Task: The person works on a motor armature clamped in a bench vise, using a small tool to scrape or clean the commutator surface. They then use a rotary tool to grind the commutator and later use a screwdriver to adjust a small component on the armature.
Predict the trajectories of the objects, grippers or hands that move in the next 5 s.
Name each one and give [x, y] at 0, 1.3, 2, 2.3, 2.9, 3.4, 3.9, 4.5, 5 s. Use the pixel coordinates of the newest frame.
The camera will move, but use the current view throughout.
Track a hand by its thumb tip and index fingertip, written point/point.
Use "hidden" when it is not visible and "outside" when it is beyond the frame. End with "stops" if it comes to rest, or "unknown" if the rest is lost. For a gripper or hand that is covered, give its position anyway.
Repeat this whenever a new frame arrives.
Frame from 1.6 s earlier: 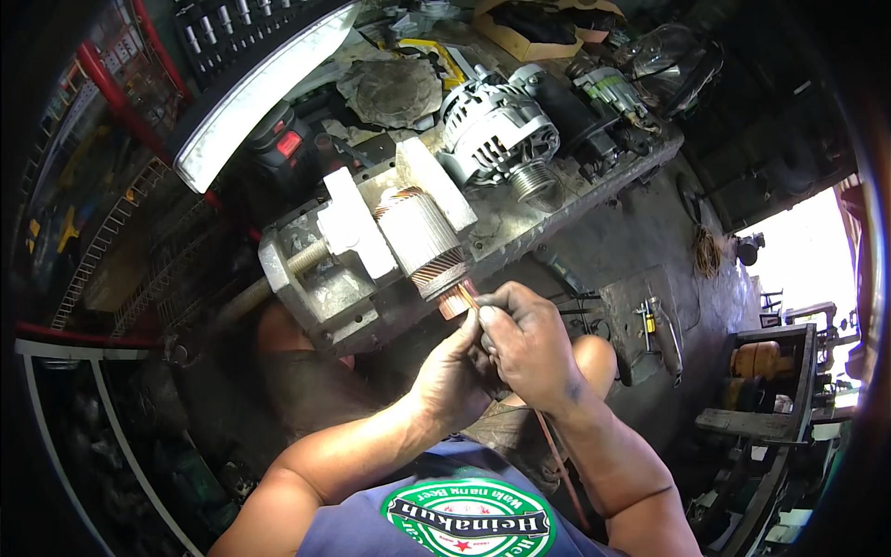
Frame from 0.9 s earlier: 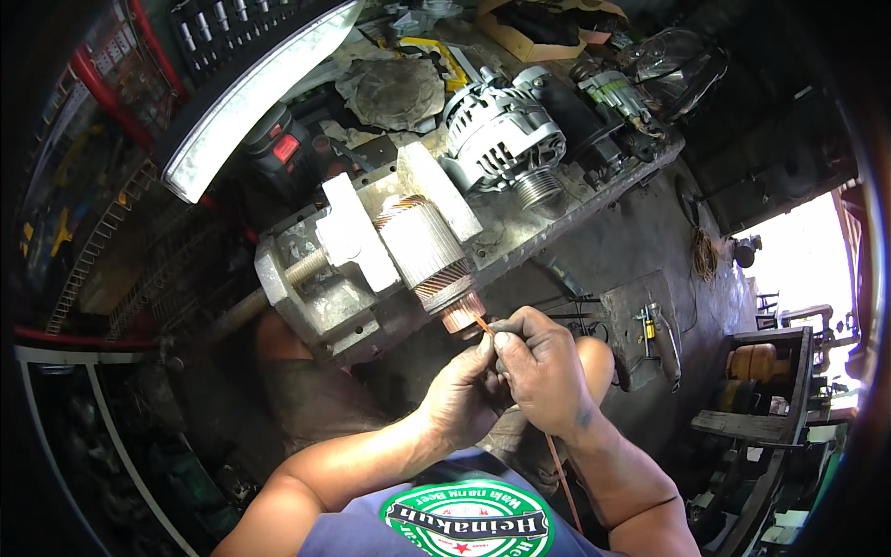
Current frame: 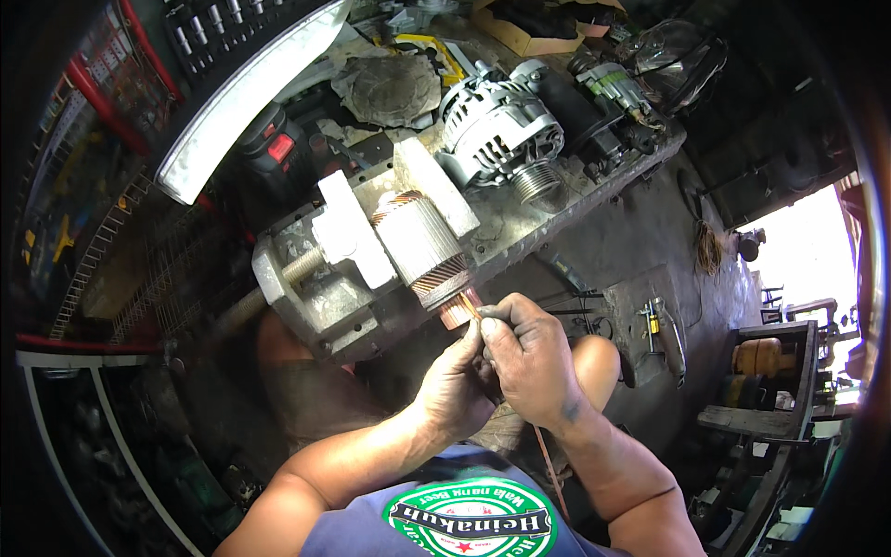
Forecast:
orange hacksaw blade: [535, 423] [541, 430] [547, 441] stops
left hand: [469, 327]/[501, 325] [478, 333]/[510, 334] [489, 345]/[516, 351] [469, 339]/[500, 334] [477, 330]/[500, 351] [484, 343]/[512, 341] [474, 335]/[501, 338] [475, 346]/[502, 350] [474, 337]/[507, 336]
right hand: [491, 326]/[484, 332] [496, 332]/[489, 333] [505, 347]/[498, 347] [497, 340]/[486, 342] [494, 338]/[486, 345] [498, 334]/[490, 337] [498, 336]/[488, 339] [495, 341]/[486, 344] [491, 330]/[483, 337]

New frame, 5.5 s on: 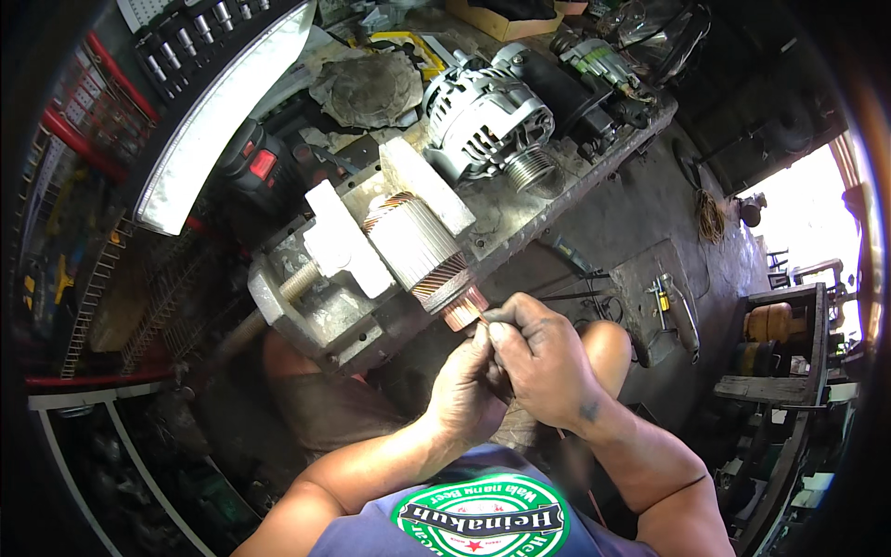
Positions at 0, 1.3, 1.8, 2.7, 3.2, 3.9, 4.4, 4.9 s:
orange hacksaw blade: [558, 429] [561, 430] [558, 426] [572, 438] [576, 433] [555, 400] [553, 404] [555, 407]
left hand: [477, 332]/[511, 327] [483, 337]/[513, 332] [484, 328]/[515, 327] [497, 346]/[521, 338] [497, 380]/[504, 366] [344, 271]/[344, 248] [353, 280]/[330, 247] [448, 363]/[439, 324]
right hand: [495, 328]/[493, 335] [497, 329]/[494, 335] [496, 329]/[491, 332] [504, 332]/[499, 337] [526, 358]/[521, 351] [502, 349]/[498, 349] [499, 347]/[493, 343] [516, 340]/[511, 328]

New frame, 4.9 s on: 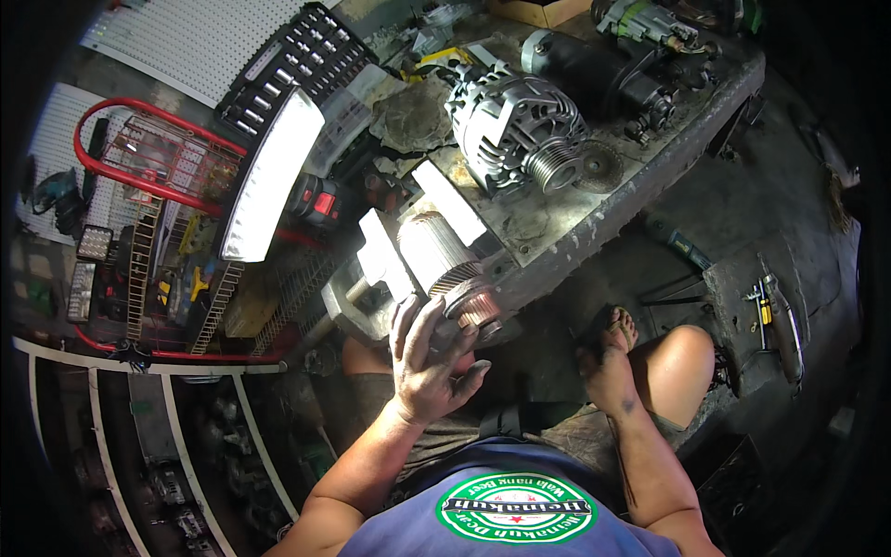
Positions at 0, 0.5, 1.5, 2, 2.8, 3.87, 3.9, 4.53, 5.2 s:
orange hacksaw blade: [615, 429] [611, 438] [633, 431] [620, 438] [620, 443] [546, 464] [543, 463] [530, 455] [529, 453]
left hand: [486, 365]/[472, 328] [456, 349]/[448, 330] [449, 352]/[443, 328] [465, 365]/[461, 346] [461, 293]/[485, 286] [506, 345]/[550, 375] [505, 346]/[550, 377] [511, 343]/[561, 368] [503, 336]/[552, 362]
right hand: [584, 350]/[583, 336] [578, 367]/[580, 356] [600, 367]/[593, 362] [597, 360]/[600, 347] [610, 366]/[611, 351] [513, 359]/[513, 356] [509, 360]/[510, 356] [514, 344]/[511, 349] [506, 337]/[506, 340]

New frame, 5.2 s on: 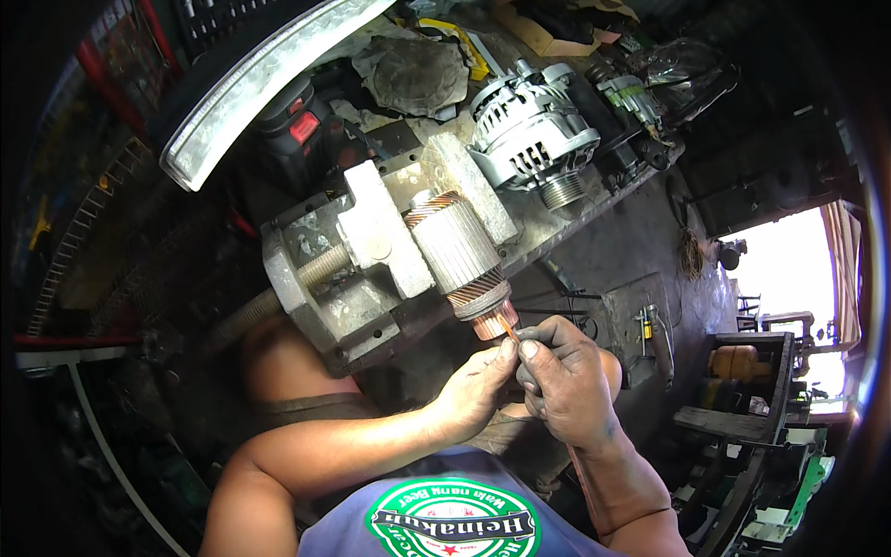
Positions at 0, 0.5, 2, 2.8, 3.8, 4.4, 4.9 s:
orange hacksaw blade: [568, 443] [573, 444] [663, 327] [676, 345] stops
gray handheld rotary tool: [661, 347] [661, 347] [661, 347] [635, 425] [544, 473] [539, 471] [537, 469]
left hand: [504, 339]/[541, 363] [505, 341]/[542, 358] [441, 391]/[439, 374] [471, 413]/[479, 390] [515, 425]/[518, 413] [507, 428]/[509, 411] [508, 433]/[509, 419]
right hand: [523, 342]/[516, 345] [525, 341]/[519, 347] [648, 294]/[657, 285] [643, 418]/[637, 409] [542, 479]/[534, 447] stops

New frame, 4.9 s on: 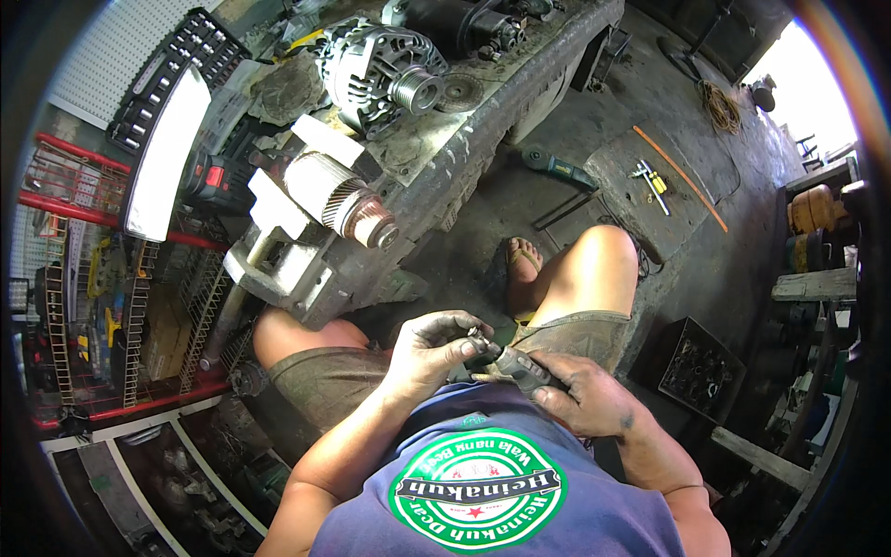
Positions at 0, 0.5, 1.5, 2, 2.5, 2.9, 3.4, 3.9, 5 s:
gray handheld rotary tool: [539, 383] [534, 383] [538, 378] [525, 353] [531, 229] [499, 170] [503, 145] [487, 137] [490, 134]
left hand: [469, 342]/[477, 327] [477, 343]/[482, 333] [466, 337]/[473, 325] [442, 337]/[445, 293] [486, 249]/[526, 220] [468, 208]/[502, 180] [479, 205]/[511, 187] [468, 197]/[504, 172] [466, 194]/[499, 167]
right hand: [536, 397]/[526, 358] [532, 395]/[526, 354] [523, 371]/[510, 344] [508, 362]/[501, 329] [511, 282]/[505, 207] [490, 205]/[438, 167] [467, 189]/[435, 162] [458, 187]/[434, 159] [474, 185]/[438, 159]

